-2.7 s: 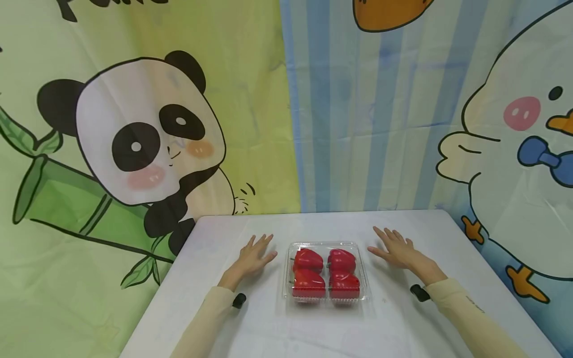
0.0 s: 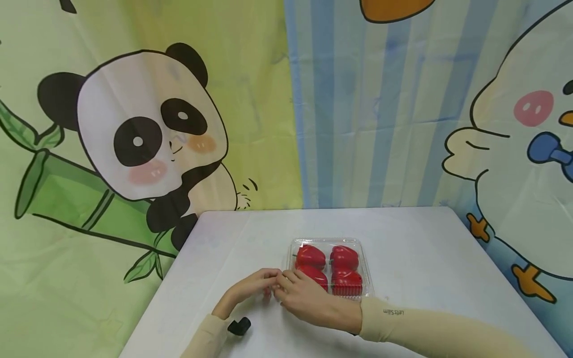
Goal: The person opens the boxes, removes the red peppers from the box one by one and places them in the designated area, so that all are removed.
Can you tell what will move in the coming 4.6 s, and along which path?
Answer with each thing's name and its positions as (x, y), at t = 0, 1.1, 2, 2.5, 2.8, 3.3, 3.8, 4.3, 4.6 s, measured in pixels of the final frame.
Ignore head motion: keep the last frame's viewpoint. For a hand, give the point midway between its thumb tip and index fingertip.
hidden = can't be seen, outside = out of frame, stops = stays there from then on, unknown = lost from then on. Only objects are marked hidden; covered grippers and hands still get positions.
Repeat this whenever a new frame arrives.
left hand: (282, 284) (281, 294) (283, 295) (284, 297) (285, 300) stops

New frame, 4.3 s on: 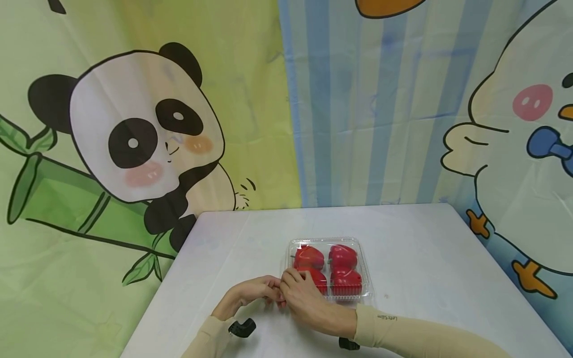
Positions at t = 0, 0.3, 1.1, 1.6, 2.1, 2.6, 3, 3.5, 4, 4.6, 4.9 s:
left hand: (281, 302) (281, 302) (282, 302) (282, 301) (285, 281) (288, 260) (291, 256) stops
right hand: (282, 295) (282, 295) (280, 296) (281, 298) (287, 293) (297, 284) (316, 270) (340, 257) (353, 248) (359, 229) (360, 226)

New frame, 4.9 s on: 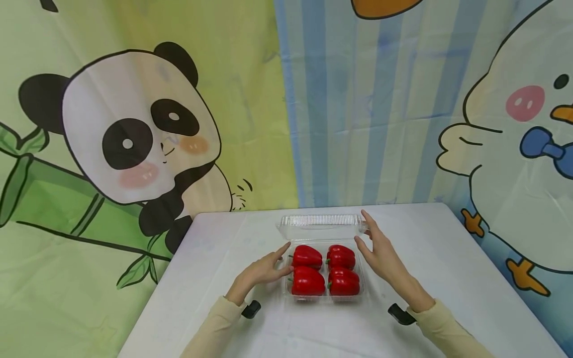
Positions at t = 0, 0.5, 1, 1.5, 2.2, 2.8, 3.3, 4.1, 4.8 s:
right hand: (357, 227) (355, 234) (353, 233) (355, 237) stops

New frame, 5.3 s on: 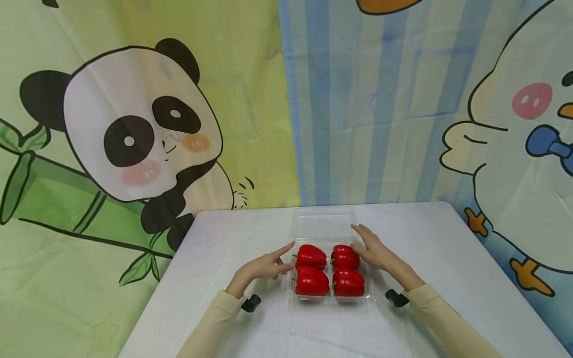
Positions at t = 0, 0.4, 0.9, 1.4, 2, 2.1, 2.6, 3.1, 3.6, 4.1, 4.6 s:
right hand: (350, 236) (348, 238) (339, 241) (331, 248) unknown

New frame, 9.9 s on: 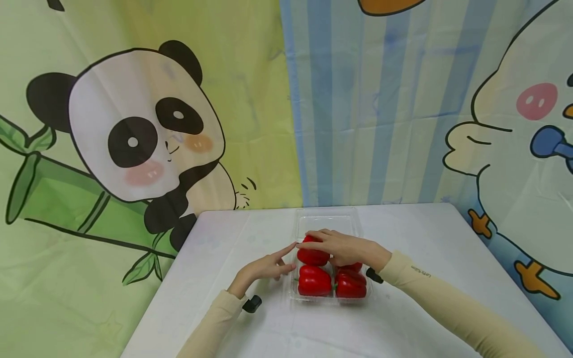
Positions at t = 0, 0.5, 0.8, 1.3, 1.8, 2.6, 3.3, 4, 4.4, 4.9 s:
red bell pepper: (313, 250) (315, 248) (317, 247) (319, 244) (322, 242) (326, 237) (334, 234) (342, 232) (346, 232) (349, 232)
right hand: (314, 256) (314, 253) (316, 252) (319, 252) (322, 248) (326, 242) (333, 239) (340, 238) (343, 237) (348, 237)

